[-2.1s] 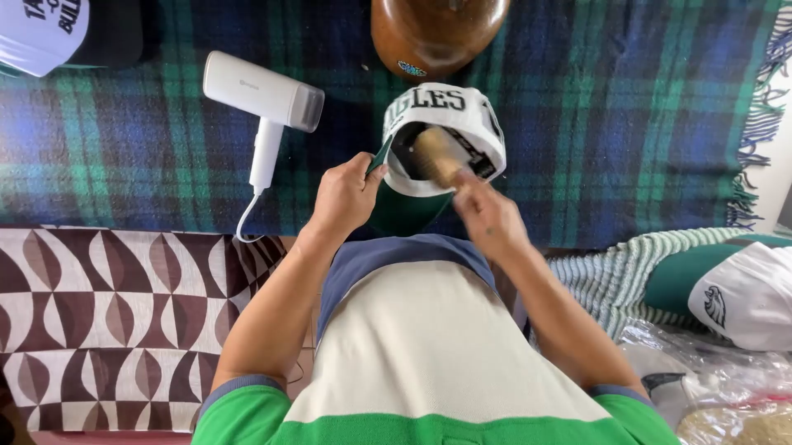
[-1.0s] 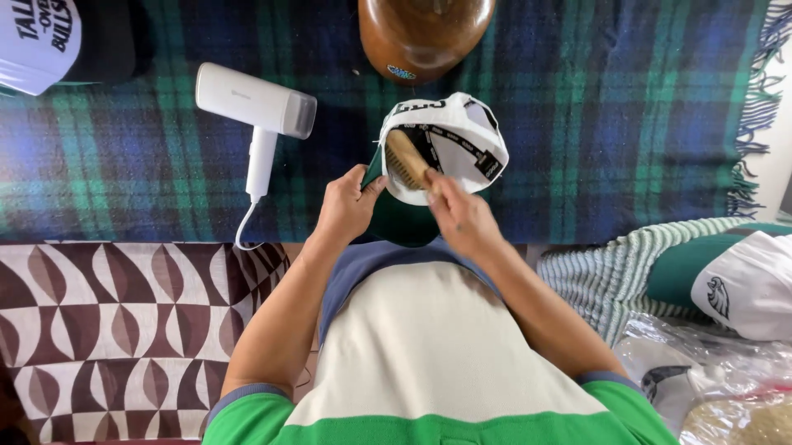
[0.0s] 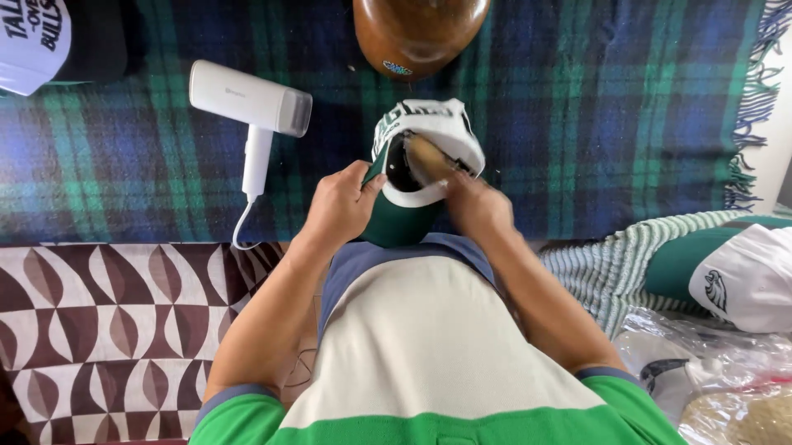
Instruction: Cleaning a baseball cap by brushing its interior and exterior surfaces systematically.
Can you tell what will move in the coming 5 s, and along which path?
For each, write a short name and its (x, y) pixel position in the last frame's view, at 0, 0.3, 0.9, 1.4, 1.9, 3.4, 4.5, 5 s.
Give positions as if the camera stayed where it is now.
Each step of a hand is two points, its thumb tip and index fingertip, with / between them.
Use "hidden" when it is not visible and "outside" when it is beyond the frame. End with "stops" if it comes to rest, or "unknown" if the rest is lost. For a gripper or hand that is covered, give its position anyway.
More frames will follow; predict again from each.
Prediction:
white Eagles cap with green brim: (421, 167) (391, 163) (401, 142) (396, 137) (410, 138) (421, 133) (418, 130) (414, 123)
wooden bristle brush: (431, 163) (465, 155) (466, 51) (428, 155) (407, 178) (432, 143) (422, 210) (442, 148)
left hand: (379, 178)/(374, 183) (360, 157)/(347, 152) (382, 179)/(361, 137) (353, 150)/(366, 154) (364, 146)/(378, 157) (406, 100)/(407, 90) (398, 94)/(403, 91) (370, 113)/(375, 102)
right hand: (458, 189)/(455, 176) (477, 194)/(497, 199) (453, 102)/(468, 95) (450, 196)/(452, 163) (422, 211)/(418, 187) (449, 173)/(446, 146) (459, 228)/(453, 228) (463, 181)/(462, 175)

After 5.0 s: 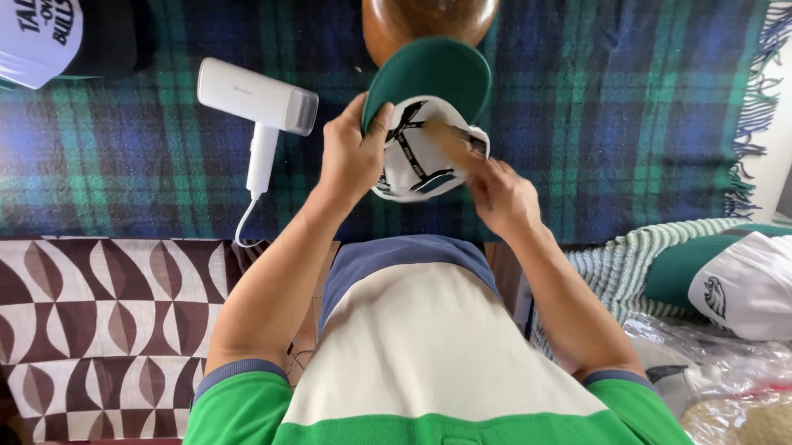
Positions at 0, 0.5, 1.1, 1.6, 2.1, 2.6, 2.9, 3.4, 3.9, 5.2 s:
white Eagles cap with green brim: (428, 120) (428, 132) (413, 122) (427, 119) (414, 123) (432, 124) (451, 117) (452, 129) (441, 144) (426, 125)
wooden bristle brush: (453, 147) (426, 169) (447, 143) (413, 159) (440, 181) (431, 144) (488, 138) (432, 167) (447, 187) (438, 154)
left hand: (385, 109)/(389, 98) (382, 134)/(379, 113) (355, 132)/(360, 118) (362, 127)/(369, 112) (354, 124)/(366, 112) (381, 137)/(374, 116) (396, 135)/(394, 114) (405, 152)/(403, 135) (391, 163)/(382, 139) (378, 128)/(370, 102)
right hand: (473, 180)/(473, 174) (450, 200)/(451, 199) (464, 190)/(471, 155) (428, 197)/(424, 176) (459, 208)/(455, 191) (449, 197)/(448, 167) (494, 187)/(495, 161) (457, 202)/(451, 182) (473, 216)/(465, 194) (458, 197)/(457, 177)

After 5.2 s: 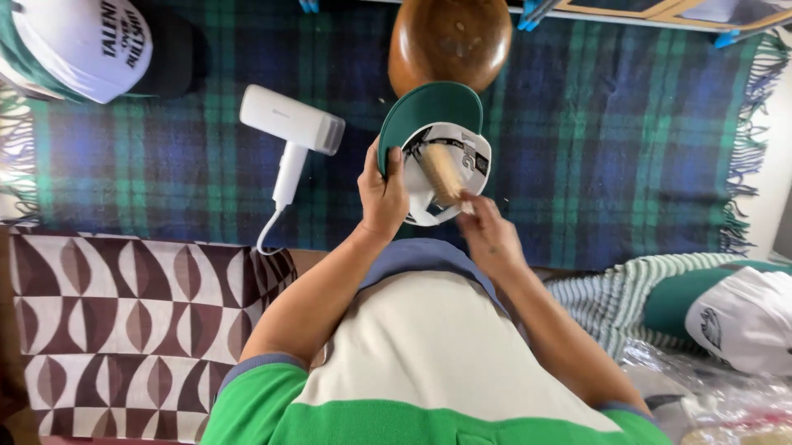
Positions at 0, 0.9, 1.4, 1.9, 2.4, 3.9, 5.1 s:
white Eagles cap with green brim: (436, 151) (439, 155) (437, 147) (430, 154) (447, 150) (399, 148) (462, 168)
wooden bristle brush: (445, 177) (442, 176) (429, 222) (448, 182) (442, 174) (515, 181) (443, 175)
left hand: (394, 151)/(388, 129) (426, 112)/(422, 104) (418, 108)/(416, 99) (402, 120)/(399, 109) (420, 114)/(414, 100) (357, 169)/(341, 164) (405, 201)/(403, 196)
right hand: (462, 217)/(462, 198) (470, 195)/(453, 177) (449, 230)/(450, 227) (482, 207)/(476, 189) (466, 197)/(461, 195) (512, 206)/(532, 217) (461, 217)/(459, 202)

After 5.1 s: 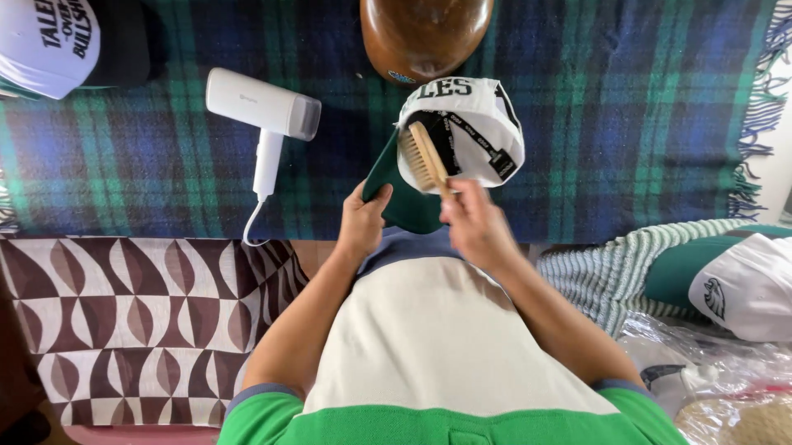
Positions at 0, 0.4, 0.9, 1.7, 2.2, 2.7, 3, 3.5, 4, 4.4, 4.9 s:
white Eagles cap with green brim: (448, 148) (435, 147) (433, 162) (445, 141) (434, 140) (431, 147) (422, 142) (439, 144) (436, 138) (427, 143) (418, 156)
wooden bristle brush: (426, 159) (405, 161) (442, 145) (431, 161) (418, 160) (469, 137) (454, 150) (393, 178) (412, 163) (417, 164) (461, 156)
left hand: (390, 188)/(388, 182) (379, 193)/(375, 199) (397, 204)/(388, 196) (405, 195)/(402, 194) (397, 199)/(395, 194) (388, 194)/(389, 190) (396, 190)/(396, 181) (408, 193)/(406, 182) (391, 190)/(393, 193) (379, 183)/(380, 187) (373, 179)/(374, 175)
right hand: (447, 204)/(445, 187) (429, 201)/(422, 187) (457, 168)/(460, 146) (437, 184)/(449, 180) (432, 186)/(432, 178) (481, 170)/(485, 155) (464, 182)/(471, 174) (412, 206)/(412, 192) (450, 185)/(456, 176) (442, 192)/(442, 179) (473, 191)/(475, 177)

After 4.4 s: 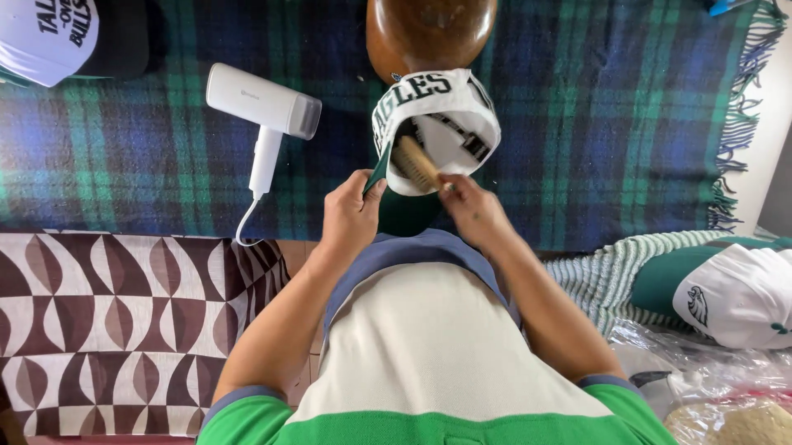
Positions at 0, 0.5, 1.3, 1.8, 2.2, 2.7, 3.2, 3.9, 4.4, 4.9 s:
white Eagles cap with green brim: (429, 145) (422, 157) (423, 186) (414, 148) (427, 135) (419, 133) (439, 134) (434, 146) (422, 158) (437, 177)
wooden bristle brush: (418, 166) (465, 165) (435, 100) (480, 58) (406, 161) (438, 151) (421, 186) (404, 210) (507, 139) (392, 176)
left hand: (381, 183)/(382, 187) (377, 177)/(377, 174) (421, 139)/(424, 150) (384, 158)/(392, 168) (386, 153)/(395, 166) (378, 138)/(385, 137) (393, 134)/(386, 103) (422, 112)/(422, 100) (375, 156)/(372, 139) (394, 201)/(392, 174)
right hand: (443, 194)/(443, 182) (472, 194)/(475, 180) (442, 145)/(455, 130) (464, 126)/(484, 113) (419, 197)/(419, 174) (453, 190)/(453, 164) (430, 205)/(433, 191) (434, 214)/(440, 203) (506, 175)/(512, 166) (416, 194)/(427, 191)

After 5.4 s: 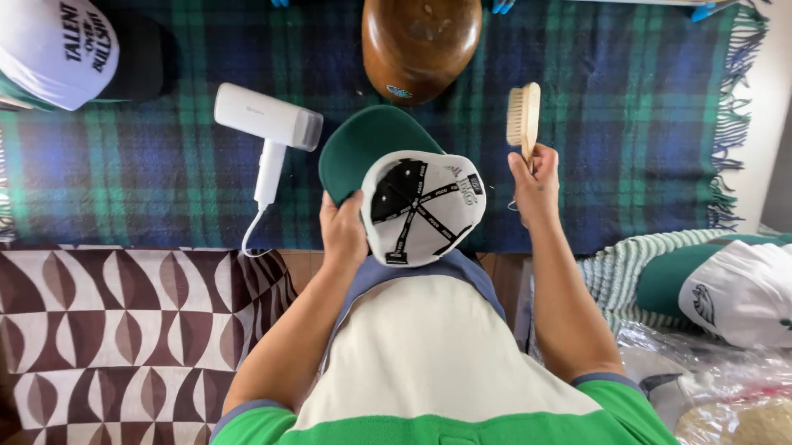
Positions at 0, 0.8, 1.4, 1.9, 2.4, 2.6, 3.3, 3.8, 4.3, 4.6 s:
white Eagles cap with green brim: (403, 187) (411, 159) (404, 168) (412, 163) (428, 32) (422, 33) (427, 47) (412, 150) stops
wooden bristle brush: (526, 126) (493, 134) stops
left hand: (359, 200)/(352, 176) (392, 188)/(394, 174) (349, 179)/(342, 168) (360, 140)/(357, 118) outside outside outside (349, 110)/(363, 97) (338, 146)/(341, 143) (369, 188)/(370, 184)
right hand: (517, 155)/(532, 151) (476, 153)/(455, 169) (457, 140)/(454, 135) (464, 131)/(460, 107) outside outside (460, 21)/(460, 14) (473, 106)/(450, 103) (485, 124)/(477, 115) (454, 190)/(456, 179)

